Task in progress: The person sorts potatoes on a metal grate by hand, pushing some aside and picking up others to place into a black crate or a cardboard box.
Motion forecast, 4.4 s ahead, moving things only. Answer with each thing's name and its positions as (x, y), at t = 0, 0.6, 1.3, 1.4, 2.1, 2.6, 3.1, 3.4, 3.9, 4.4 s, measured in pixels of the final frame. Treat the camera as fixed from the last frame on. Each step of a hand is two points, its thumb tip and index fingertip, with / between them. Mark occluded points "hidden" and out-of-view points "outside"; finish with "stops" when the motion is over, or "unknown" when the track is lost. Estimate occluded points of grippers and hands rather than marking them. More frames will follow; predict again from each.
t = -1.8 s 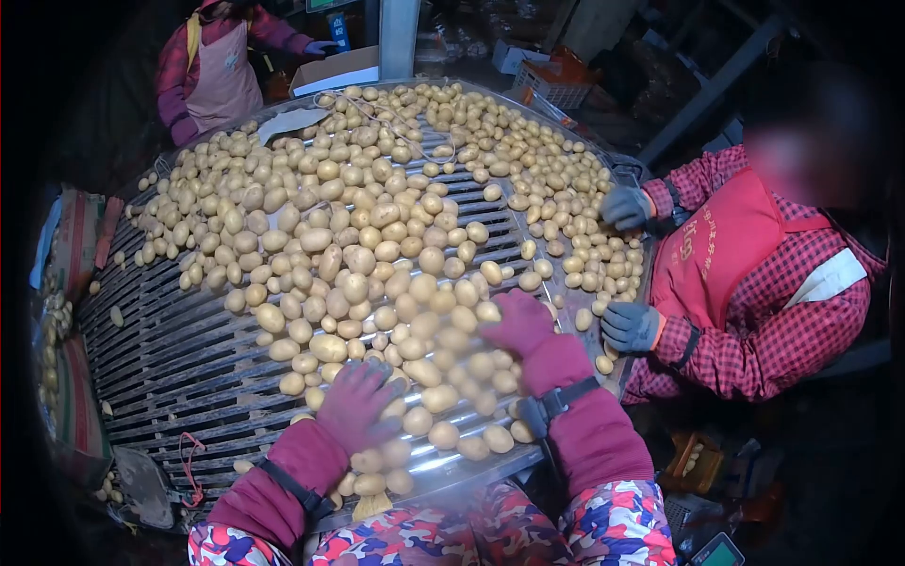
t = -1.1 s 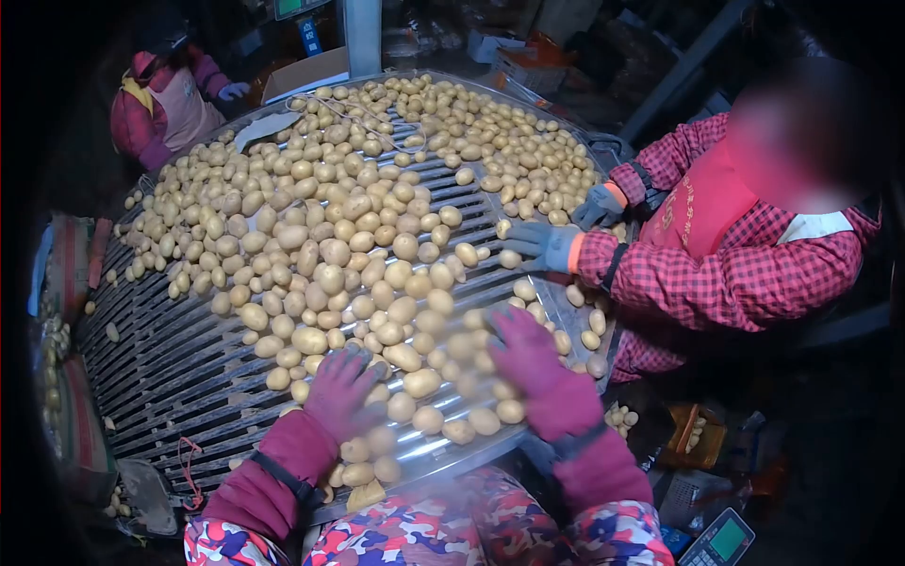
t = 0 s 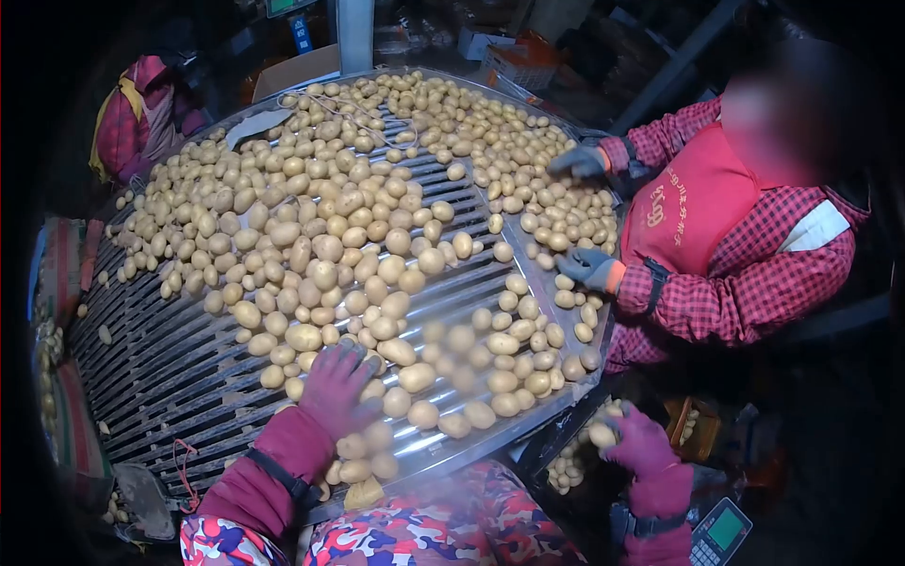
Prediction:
small yellow potato: hidden hidden (531, 325) (572, 360) hidden hidden hidden hidden hidden hidden
oval yellow potato: hidden hidden (480, 412) (480, 412) (554, 427) (610, 435) hidden hidden hidden hidden
yellow potato: hidden hidden hidden hidden (469, 419) (469, 419) (453, 408) hidden hidden hidden
left hand: (376, 407)/(374, 362) (374, 407)/(372, 362) (370, 406)/(368, 362) (368, 408)/(366, 363) (368, 419)/(367, 372) (370, 418)/(369, 371) (372, 416)/(371, 367) (373, 414)/(371, 366) (375, 416)/(373, 365) (323, 435)/(313, 399)
right hand: (595, 445)/(599, 411) (432, 352)/(432, 328) (528, 346)/(537, 322) (560, 381)/(575, 345) (494, 389)/(497, 366) (601, 444)/(609, 421) (440, 421)/(448, 393) (420, 419)/(419, 412) (553, 436)/(562, 410) (404, 371)/(387, 343)

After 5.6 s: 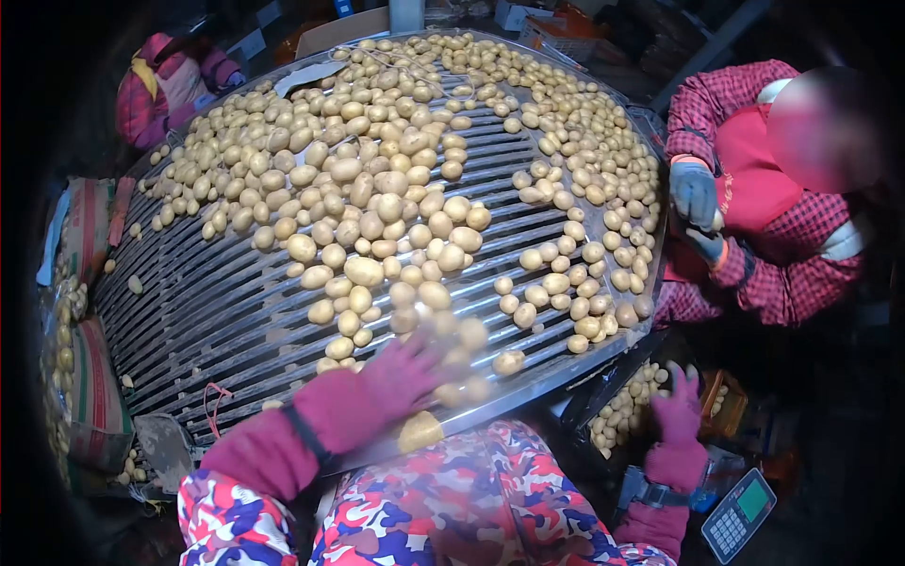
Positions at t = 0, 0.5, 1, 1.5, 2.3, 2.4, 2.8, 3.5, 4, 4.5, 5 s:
oblong tan potato: hidden (363, 418) (461, 384) stops
oval yellow potato: hidden hidden hidden hidden (494, 324) (542, 337) hidden hidden hidden hidden hidden
long yellow potato: hidden hidden hidden (463, 310) (463, 310) (463, 310) (463, 310) (463, 310) (499, 312) (577, 332) hidden
large oval potato: hidden hidden hidden (480, 374) (480, 374) (480, 374) (480, 374) (498, 362) (514, 351) (579, 370) hidden
left hand: (432, 396)/(460, 360) (330, 392)/(314, 335) (370, 398)/(348, 341) (374, 398)/(363, 335) (378, 390)/(364, 338) (376, 389)/(365, 339) (374, 390)/(364, 339) (374, 396)/(363, 337) (387, 393)/(371, 337) (526, 379)/(547, 340) (334, 290)/(325, 255)
right hand: (652, 397)/(672, 366) (514, 346)/(520, 310) (459, 353)/(449, 323) (607, 383)/(616, 350) (503, 350)/(504, 308) (541, 363)/(553, 318) (691, 368)/(710, 345) (468, 360)/(459, 328) (511, 314)/(497, 300) (594, 332)/(579, 319) (630, 368)/(639, 345)

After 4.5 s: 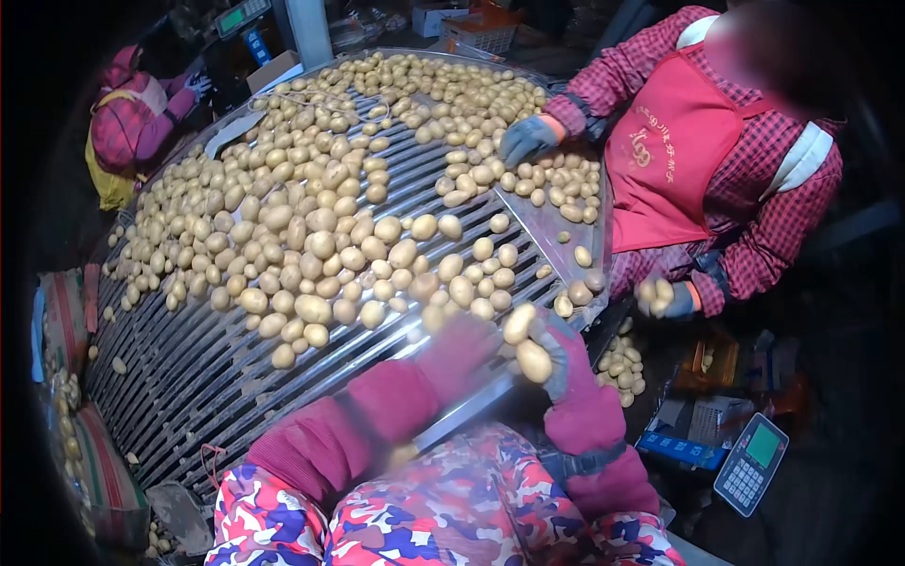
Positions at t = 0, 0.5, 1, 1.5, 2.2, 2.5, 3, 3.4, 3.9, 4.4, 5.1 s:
round yellow potato: hidden hidden hidden hidden hidden hidden hidden hidden hidden (330, 283) (594, 347)
large oval potato: hidden hidden hidden hidden hidden hidden hidden (375, 249) hidden hidden (631, 337)
left hand: (485, 381)/(498, 337) (287, 335)/(271, 305) (283, 323)/(265, 301) (282, 322)/(267, 302) (281, 322)/(266, 302) (281, 323)/(266, 301) (379, 333)/(347, 296) (364, 367)/(352, 331) (332, 358)/(319, 329) (333, 360)/(319, 332) (325, 354)/(318, 328)
right hand: (535, 320)/(520, 311) (590, 347)/(595, 322) (410, 261)/(399, 238) (520, 205)/(498, 195) (391, 242)/(378, 215) (387, 264)/(385, 231) (621, 369)/(639, 342) (477, 314)/(481, 276) (384, 266)/(377, 239) (339, 300)/(330, 263) (655, 330)/(609, 320)

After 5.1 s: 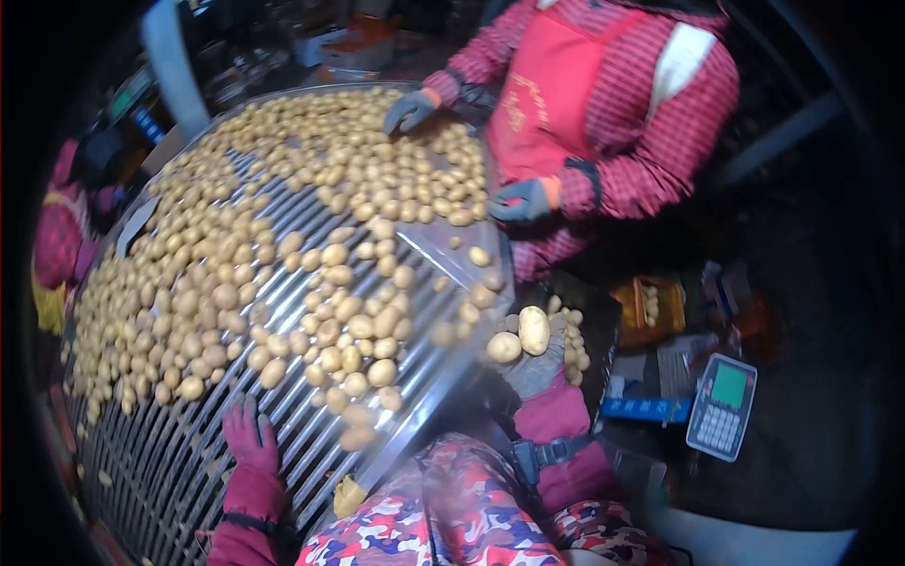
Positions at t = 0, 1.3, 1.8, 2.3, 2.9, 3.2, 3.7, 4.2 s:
yellow potato: hidden hidden hidden hidden (242, 241) (276, 298) (303, 349) hidden
left hand: (264, 421)/(249, 398) (264, 420)/(245, 397) (285, 366)/(273, 330) (251, 308)/(243, 282) (250, 261)/(242, 226) (290, 318)/(282, 279) (290, 261)/(287, 237) (299, 370)/(287, 321)
right hand: (566, 311)/(513, 315) (540, 368)/(522, 371) (301, 406)/(293, 419) (316, 347)/(285, 361) (323, 343)/(301, 370) (303, 365)/(290, 349) (314, 344)/(295, 345) (309, 352)/(291, 339)

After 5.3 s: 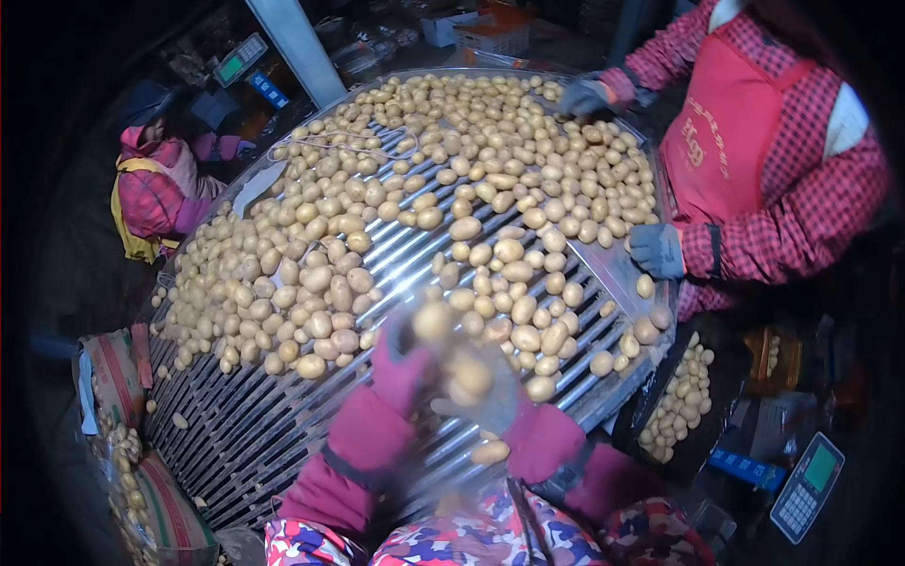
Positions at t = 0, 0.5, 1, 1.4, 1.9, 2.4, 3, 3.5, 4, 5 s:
round tan potato: (468, 385) (611, 426) hidden hidden hidden hidden hidden hidden hidden hidden
oval tan potato: hidden hidden hidden hidden hidden hidden (364, 304) (433, 415) (428, 419) (408, 458)
left hand: (431, 341)/(420, 300) (610, 438)/(633, 399) (601, 476)/(631, 454) (349, 371)/(327, 342) (406, 378)/(386, 337) (356, 302)/(340, 265) (373, 318)/(361, 294) (397, 317)/(396, 287) (431, 279)/(430, 248) (423, 383)/(442, 347)
right hand: (496, 356)/(457, 349) (644, 382)/(598, 366) (686, 436)/(663, 423) (523, 404)/(494, 387) (419, 409)/(402, 413) (420, 405)/(402, 405) (428, 385)/(401, 392) (429, 384)/(405, 393) (428, 392)/(402, 392) (426, 461)/(392, 441)

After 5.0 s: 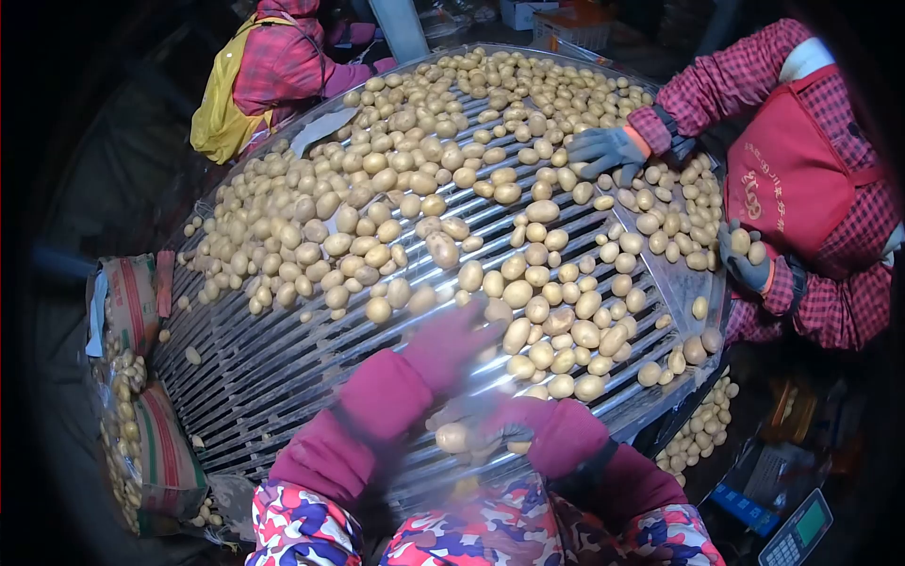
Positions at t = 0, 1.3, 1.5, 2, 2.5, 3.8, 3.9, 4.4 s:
oval tan potato: (452, 437) (488, 389) (541, 408) (697, 480) hidden hidden hidden hidden
yellow potato: hidden (434, 395) (503, 424) (691, 460) hidden hidden hidden hidden
tan potato: hidden (437, 366) (516, 392) (710, 453) hidden hidden hidden hidden
oval yellow potato: hidden hidden hidden hidden hidden (628, 394) (682, 413) hidden
left hand: (474, 360)/(503, 327) (472, 409)/(434, 332) (534, 433)/(517, 364) (671, 509)/(718, 463) (603, 500)/(632, 475) (410, 306)/(379, 282) stops
right hand: (475, 444)/(435, 416) (497, 348)/(462, 358) (554, 369)/(503, 369) (736, 471)/(717, 438) (701, 434)/(688, 410) (618, 413)/(634, 380) (669, 426)/(686, 395) (570, 369)/(562, 338)

